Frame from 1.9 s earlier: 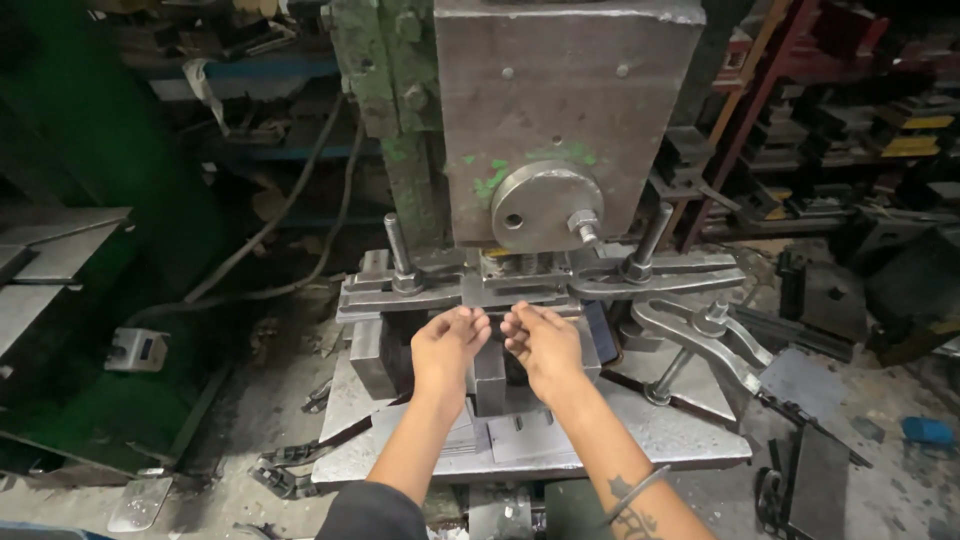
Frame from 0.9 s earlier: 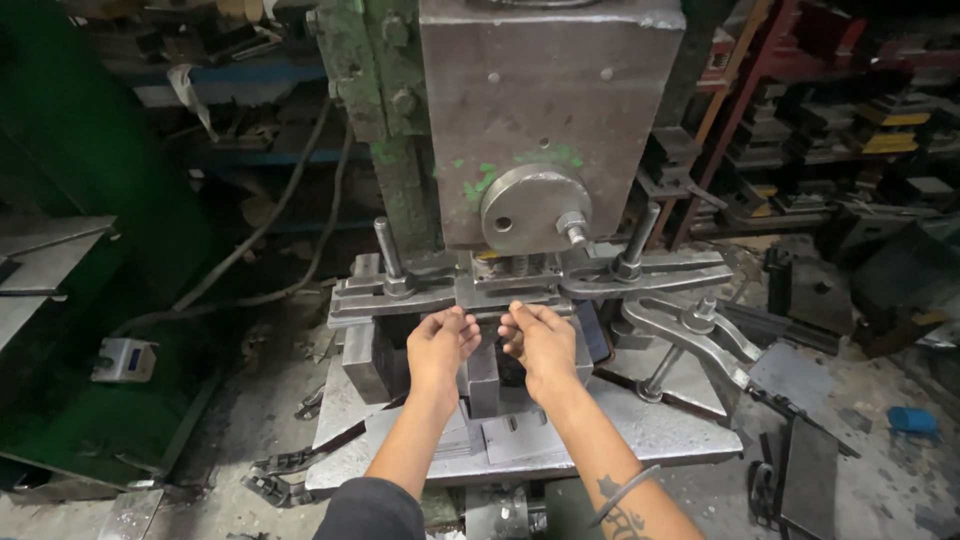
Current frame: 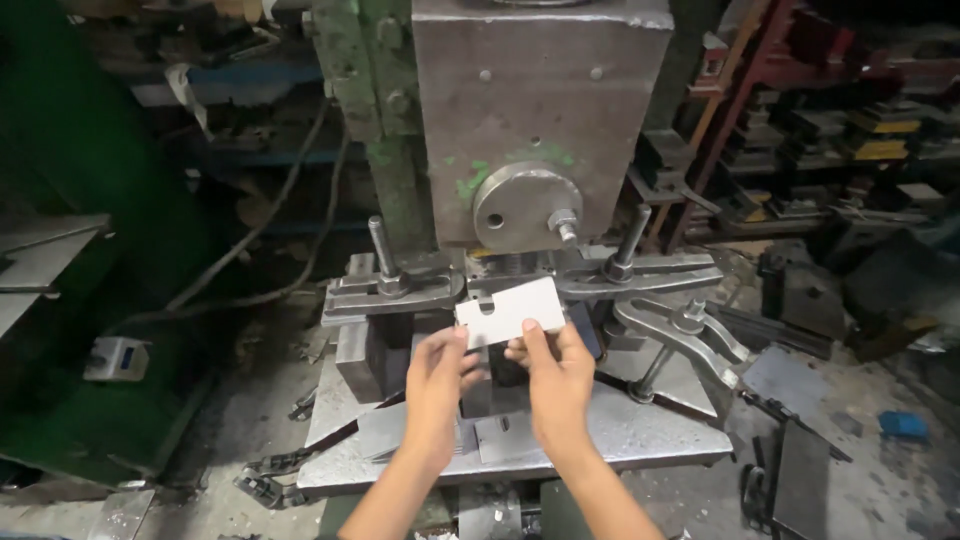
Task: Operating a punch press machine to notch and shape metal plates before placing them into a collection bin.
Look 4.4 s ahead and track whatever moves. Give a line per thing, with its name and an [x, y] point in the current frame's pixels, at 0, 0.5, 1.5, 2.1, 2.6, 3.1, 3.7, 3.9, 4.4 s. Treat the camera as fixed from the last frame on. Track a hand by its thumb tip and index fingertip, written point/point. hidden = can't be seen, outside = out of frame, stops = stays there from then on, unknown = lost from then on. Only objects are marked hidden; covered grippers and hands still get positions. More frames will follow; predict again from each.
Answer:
rectangular metal plate: [510, 310] [500, 292] [501, 296] [526, 438] [521, 446] stops
rectangular metal plate: [393, 429] [393, 429] [393, 429] [412, 431] [398, 446] [403, 445] [402, 453] [399, 461] [394, 447]
left hand: [458, 340]/[464, 334] [456, 314]/[458, 313] [439, 354]/[446, 351] [355, 467]/[371, 477] [348, 482]/[365, 499] [360, 479]/[371, 501] [369, 492]/[378, 511] [369, 507]/[390, 525] [365, 492]/[373, 496]
right hand: [531, 328]/[525, 334] [517, 301]/[519, 308] [520, 308]/[515, 310] [554, 461]/[545, 460] [559, 489]/[547, 501] [549, 491]/[534, 503] [537, 508]/[525, 512] [521, 498]/[510, 506] [519, 513]/[505, 524]

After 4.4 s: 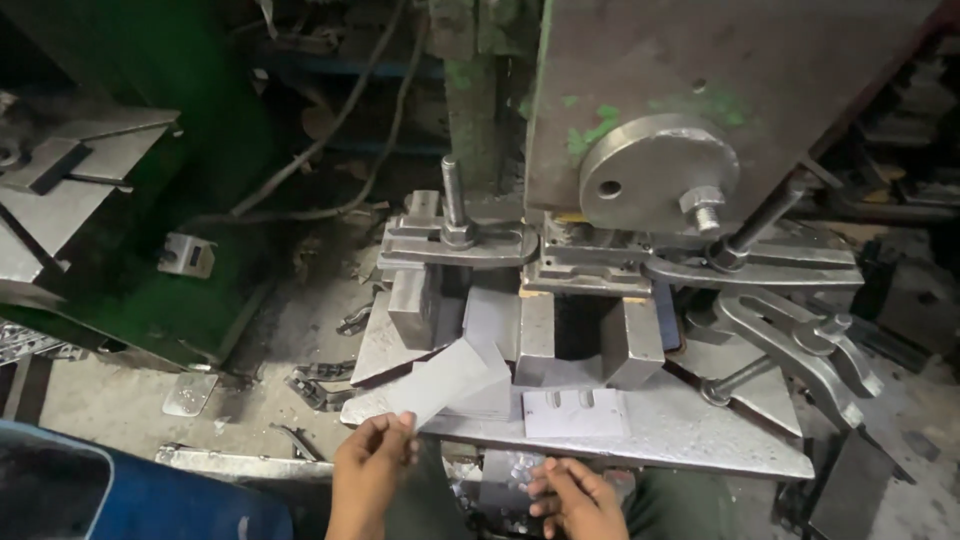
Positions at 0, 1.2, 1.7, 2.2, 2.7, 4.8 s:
rectangular metal plate: [437, 384] [567, 253] [572, 250] [572, 250] [569, 290] [578, 417]
rectangular metal plate: [486, 370] [486, 370] [486, 370] [486, 370] [486, 370] [423, 382]
left hand: [403, 422]/[411, 426] [516, 264]/[521, 264] [521, 263]/[526, 264] [523, 261]/[529, 268] [527, 310]/[532, 312] [380, 422]/[384, 424]
right hand: [553, 466]/[536, 472] [591, 269]/[588, 274] [596, 267]/[590, 272] [571, 282]/[572, 279] [592, 303]/[594, 305] [591, 444]/[584, 447]

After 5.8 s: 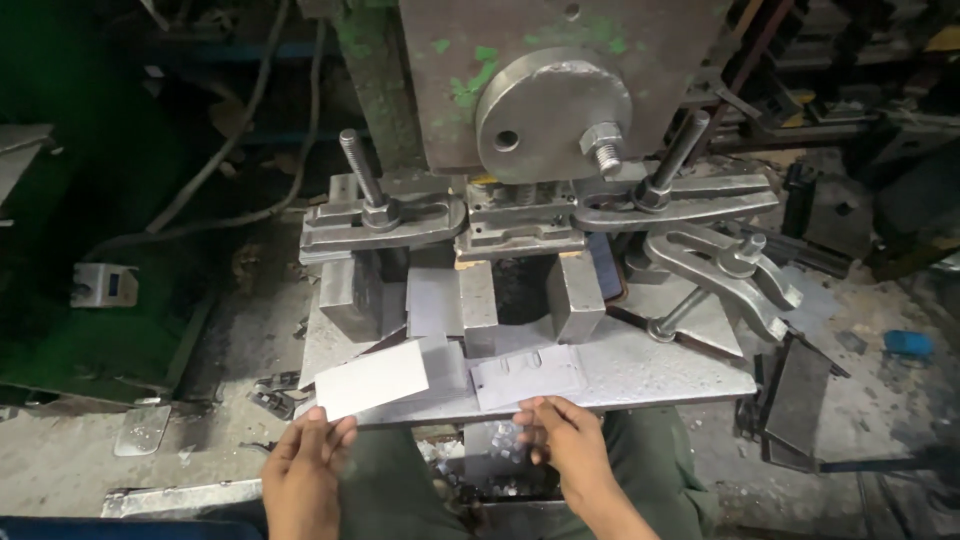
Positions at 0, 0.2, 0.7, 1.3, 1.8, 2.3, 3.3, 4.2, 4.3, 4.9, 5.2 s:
rectangular metal plate: [370, 380] [417, 356] [495, 219] [504, 218] [506, 214] [501, 254] [505, 223] [522, 318] [531, 350] [514, 375] [514, 375]
rectangular metal plate: [439, 375] [439, 375] [439, 375] [439, 375] [439, 375] [439, 375] [439, 375] [365, 380] [354, 379] [499, 252] [495, 219]
left hand: [314, 419]/[328, 412] [354, 387]/[374, 379] [436, 235]/[450, 238] [450, 237]/[458, 240] [456, 234]/[463, 237] [481, 299]/[494, 297] [431, 264]/[437, 259] [314, 412]/[325, 406] [303, 415]/[314, 410] [441, 272]/[449, 266] [444, 235]/[447, 234]
right hand: [540, 408]/[525, 406] [537, 403]/[520, 403] [521, 236]/[516, 239] [531, 230]/[526, 236] [530, 232]/[525, 238] [527, 270]/[521, 251] [527, 233]/[525, 237] [546, 340]/[539, 348] [555, 374]/[547, 380] [526, 284]/[516, 279] [518, 229]/[514, 233]

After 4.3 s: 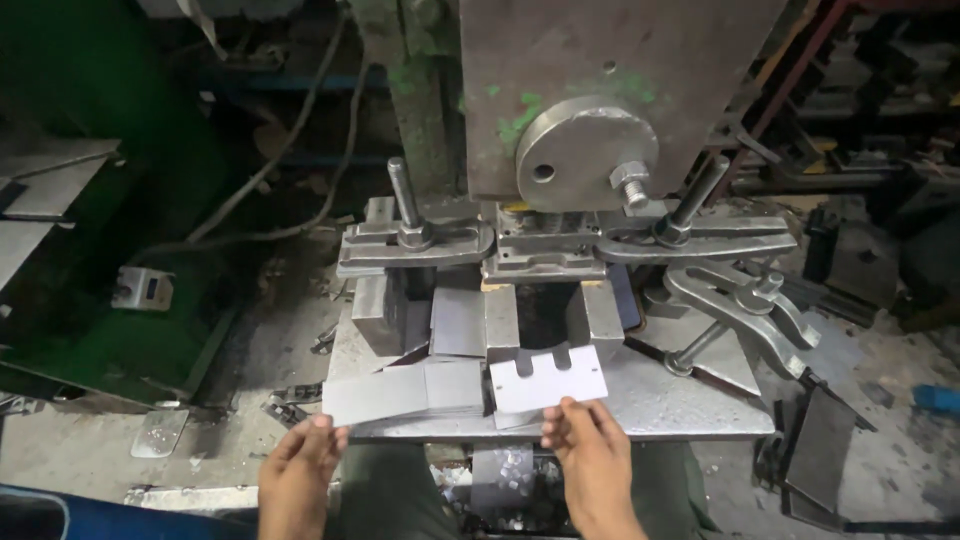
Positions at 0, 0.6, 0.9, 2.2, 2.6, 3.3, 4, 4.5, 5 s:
rectangular metal plate: [547, 378] [531, 401] [531, 401] [531, 401] [531, 401] [531, 401] [531, 401] hidden hidden
rectangular metal plate: [375, 395] [524, 279] [522, 249] [527, 279] [524, 258] [525, 251] [529, 274] [543, 398] [531, 401]
rectangular metal plate: [453, 384] [453, 384] [453, 384] [453, 384] [453, 384] [453, 384] [453, 384] [384, 384] [529, 272]
left hand: [321, 426]/[331, 423] [466, 297]/[473, 291] [470, 262]/[472, 261] [504, 325]/[512, 323] [480, 277]/[488, 276] [450, 292]/[463, 295] [380, 394]/[385, 394] [339, 390]/[347, 391] [477, 282]/[482, 279]
right hand: [570, 404]/[561, 409] [546, 313]/[537, 308] [541, 260]/[537, 264] [540, 304]/[534, 282] [547, 273]/[554, 281] [550, 263]/[548, 269] [547, 296]/[545, 296] [568, 423]/[562, 427] [549, 289]/[543, 293]

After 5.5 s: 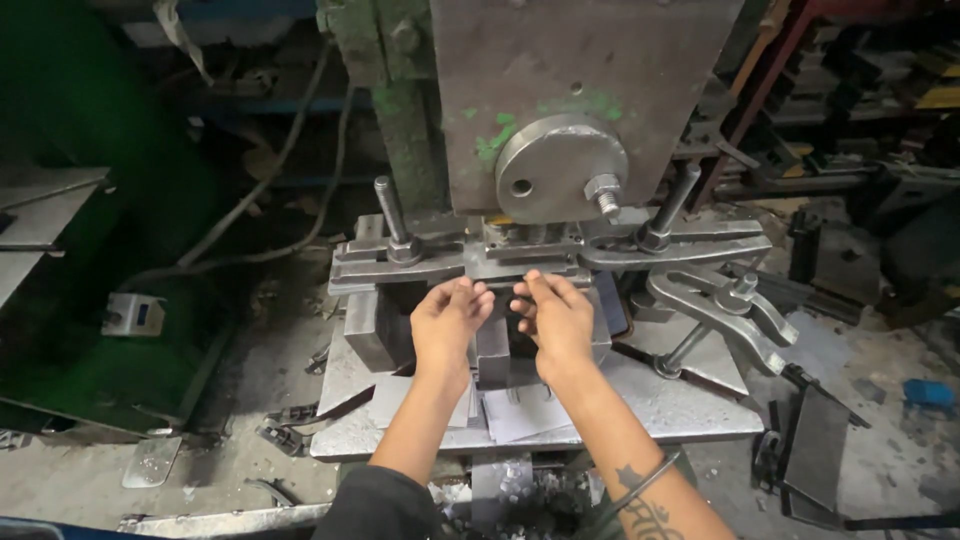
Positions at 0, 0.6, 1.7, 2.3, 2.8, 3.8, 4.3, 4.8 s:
rectangular metal plate: [513, 262] [513, 258] [508, 258] [512, 261] [394, 404] [525, 408] stops
rectangular metal plate: [391, 399] [391, 399] [391, 399] [391, 399] [394, 404] [514, 254] stops
left hand: [463, 283]/[468, 281] [469, 278]/[472, 278] [468, 277]/[471, 279] [402, 359]/[397, 348] [342, 419]/[349, 419] [464, 271]/[471, 271] [463, 275]/[467, 275] [467, 279]/[468, 277]
right hand: [533, 273]/[529, 279] [523, 285]/[524, 287] [529, 272]/[530, 277] [535, 278]/[529, 279] [549, 326]/[544, 327] [529, 272]/[524, 276] [531, 270]/[527, 275] [524, 281]/[522, 287]

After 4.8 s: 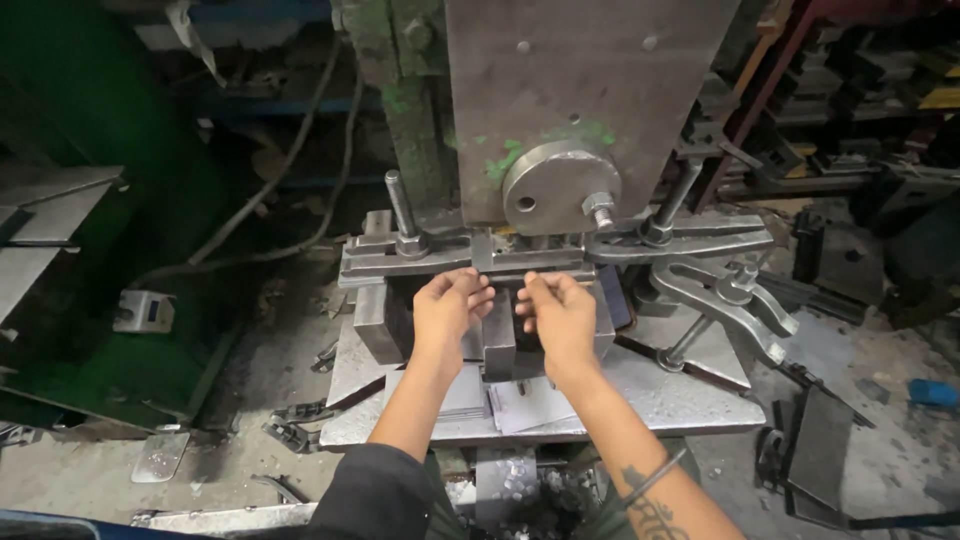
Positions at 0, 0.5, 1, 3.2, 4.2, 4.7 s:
rectangular metal plate: [519, 252] [535, 288] [514, 253] [533, 416] stops
left hand: [473, 273]/[474, 271] [483, 321]/[485, 316] [467, 271]/[470, 269] unknown
right hand: [530, 275]/[527, 282] [547, 301]/[544, 289] [536, 262]/[539, 267] [646, 496]/[634, 507] unknown

